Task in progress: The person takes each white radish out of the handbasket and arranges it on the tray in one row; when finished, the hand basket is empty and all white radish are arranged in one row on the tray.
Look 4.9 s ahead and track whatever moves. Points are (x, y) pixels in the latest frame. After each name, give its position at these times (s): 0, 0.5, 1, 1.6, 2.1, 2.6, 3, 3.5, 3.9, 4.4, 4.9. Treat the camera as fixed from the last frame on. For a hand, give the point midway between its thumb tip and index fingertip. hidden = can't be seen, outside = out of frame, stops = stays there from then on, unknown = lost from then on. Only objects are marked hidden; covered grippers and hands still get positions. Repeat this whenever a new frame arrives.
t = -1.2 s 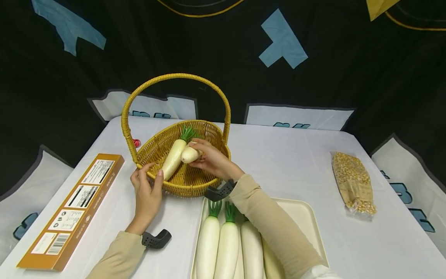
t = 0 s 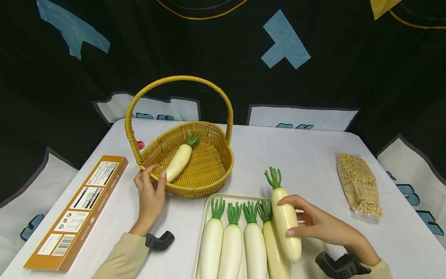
white radish with green top: (286, 222) (299, 248) stops
right hand: (277, 215) (291, 247) (286, 245) (292, 230) (275, 196) (213, 167) (192, 152) (183, 153) (175, 154) (180, 153) (184, 153)

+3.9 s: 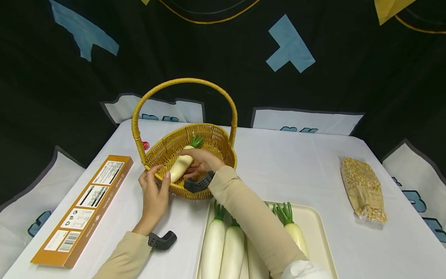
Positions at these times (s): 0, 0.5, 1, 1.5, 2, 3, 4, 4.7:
white radish with green top: (181, 164) (182, 163) (182, 163) (184, 162) (193, 163) (299, 215) (319, 256) (318, 256)
right hand: (179, 155) (184, 154) (188, 154) (189, 153) (191, 148) (291, 194) (310, 248) (316, 253)

